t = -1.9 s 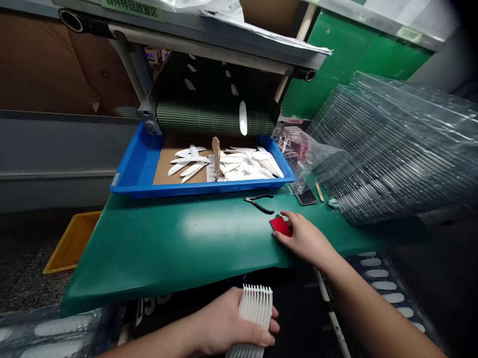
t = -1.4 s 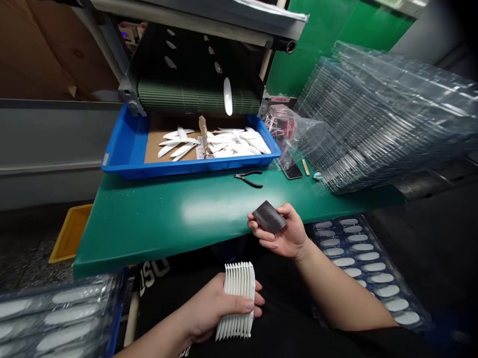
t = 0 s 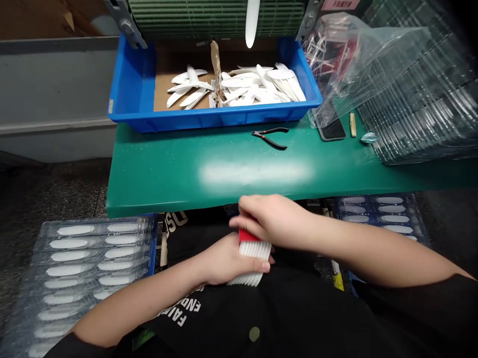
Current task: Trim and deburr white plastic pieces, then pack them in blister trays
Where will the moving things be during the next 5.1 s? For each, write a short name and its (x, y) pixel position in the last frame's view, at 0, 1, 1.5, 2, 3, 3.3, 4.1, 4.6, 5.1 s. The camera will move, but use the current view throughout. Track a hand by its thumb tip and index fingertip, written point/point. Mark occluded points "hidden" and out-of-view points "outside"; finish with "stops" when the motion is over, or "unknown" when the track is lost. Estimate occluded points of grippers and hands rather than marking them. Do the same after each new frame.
red sanding pad: (249, 234) (258, 200) (254, 232) (259, 225) (286, 166) stops
stack of white plastic pieces: (252, 261) (255, 253) (255, 256) (255, 250) (262, 252) (252, 249) (234, 239) stops
left hand: (272, 272)/(272, 257) (272, 267)/(272, 255) (274, 267)/(273, 253) (273, 267)/(272, 253) (278, 278)/(277, 264) (271, 265)/(269, 256) (257, 259)/(264, 242) (251, 274)/(267, 262) (256, 271)/(262, 253)
right hand: (237, 210)/(252, 209) (254, 195)/(268, 201) (244, 205)/(259, 209) (239, 201)/(253, 206) (228, 209)/(251, 223) (239, 220)/(247, 230) (243, 222)/(240, 220) (243, 233)/(238, 228) (243, 236)/(241, 228)

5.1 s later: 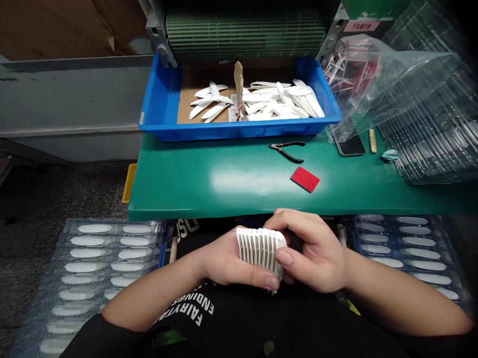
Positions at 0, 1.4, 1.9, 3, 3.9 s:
left hand: (282, 291)/(285, 271) (283, 288)/(294, 263) (285, 281)/(290, 262) (285, 283)/(292, 258) (281, 286)/(281, 267)
right hand: (270, 253)/(266, 244) (266, 217)/(278, 239) (274, 232)/(281, 238) (269, 220)/(280, 235) (256, 263)/(244, 239)

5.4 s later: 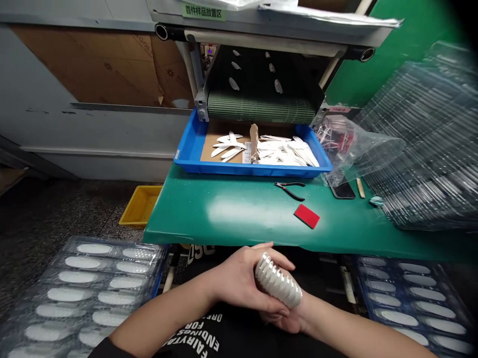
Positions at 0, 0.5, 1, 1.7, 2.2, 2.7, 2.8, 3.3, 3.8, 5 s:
stack of white plastic pieces: (278, 281) (288, 294) (248, 245) (253, 192) (257, 187) stops
black-handled cutting pliers: (290, 188) (290, 188) (290, 188) (291, 189) (292, 191) (279, 195) (279, 196) (276, 199) stops
left hand: (287, 322)/(294, 268) (291, 317)/(298, 275) (264, 266)/(259, 234) (267, 187)/(261, 187) (271, 183)/(264, 185) (268, 183)/(263, 186) (268, 183)/(263, 186) (268, 187)/(259, 186) stops

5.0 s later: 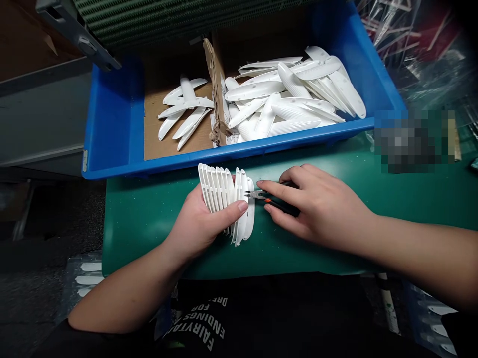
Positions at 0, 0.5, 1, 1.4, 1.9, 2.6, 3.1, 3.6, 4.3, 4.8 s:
black-handled cutting pliers: (273, 198) (272, 199) (280, 189) (277, 197) (275, 199) (274, 197) (275, 197) (276, 198) (272, 199) (271, 201)
left hand: (249, 203)/(241, 184) (251, 203)/(240, 184) (246, 197)/(234, 180) (247, 198)/(236, 179) (252, 208)/(251, 189) (254, 209)/(248, 186) (254, 206)/(246, 187) (254, 207)/(248, 189) (259, 205)/(248, 192) (257, 202)/(245, 192)
right hand: (271, 207)/(258, 186) (271, 206)/(263, 188) (276, 197)/(266, 181) (273, 205)/(262, 187) (272, 208)/(261, 191) (272, 205)/(262, 186) (271, 204)/(262, 184) (274, 203)/(263, 188) (269, 205)/(259, 185) (269, 207)/(259, 187)

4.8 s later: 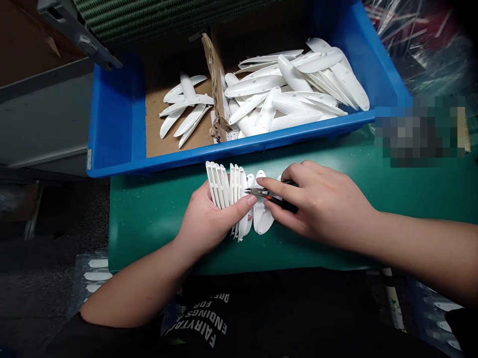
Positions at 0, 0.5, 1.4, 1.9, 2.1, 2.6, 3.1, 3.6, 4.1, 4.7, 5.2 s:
black-handled cutting pliers: (271, 195) (272, 197) (272, 193) (270, 195) (270, 196) (272, 196) (276, 190) (271, 194) (271, 195) (269, 197) (281, 176)
left hand: (257, 197)/(246, 188) (259, 199)/(245, 190) (259, 197)/(250, 181) (257, 197)/(249, 180) (258, 194)/(248, 181) (256, 194)/(246, 179) (254, 192)/(245, 174) (259, 193)/(245, 175) (256, 192)/(240, 173) (255, 196)/(239, 177) (246, 188)/(238, 177)
right hand: (271, 202)/(260, 183) (271, 204)/(262, 185) (270, 202)/(259, 179) (267, 203)/(257, 181) (267, 203)/(258, 182) (270, 203)/(260, 185) (272, 196)/(261, 179) (268, 202)/(258, 183) (267, 203)/(258, 183) (266, 205)/(257, 187) (276, 186)/(266, 168)

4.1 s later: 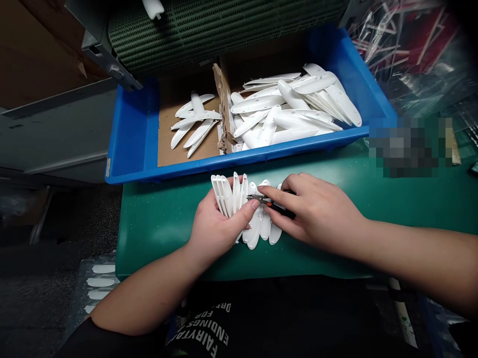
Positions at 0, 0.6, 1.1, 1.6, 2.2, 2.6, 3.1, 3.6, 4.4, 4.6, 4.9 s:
stack of white plastic pieces: (231, 201) (230, 205) (233, 200) (232, 196) (228, 193) (234, 196) (233, 195) (234, 197) (234, 192) (229, 190) (234, 191)
black-handled cutting pliers: (273, 202) (271, 204) (282, 184) (282, 183) (282, 185) (271, 200) (269, 199) (272, 203) (279, 188) (278, 192) (269, 201)
left hand: (259, 199)/(245, 181) (258, 202)/(243, 185) (250, 195)/(242, 185) (247, 188)/(238, 192) (244, 197)/(246, 176) (250, 202)/(246, 172) (249, 201)/(245, 171) (251, 201)/(251, 175) (255, 196)/(249, 171) (245, 199)/(247, 172) (252, 202)/(250, 186)
right hand: (270, 209)/(261, 191) (268, 212)/(260, 194) (278, 194)/(268, 177) (277, 193)/(267, 175) (277, 196)/(267, 177) (267, 208)/(259, 189) (267, 207)/(260, 188) (266, 210)/(260, 193) (274, 198)/(263, 182) (272, 200)/(262, 184) (266, 207)/(256, 189)

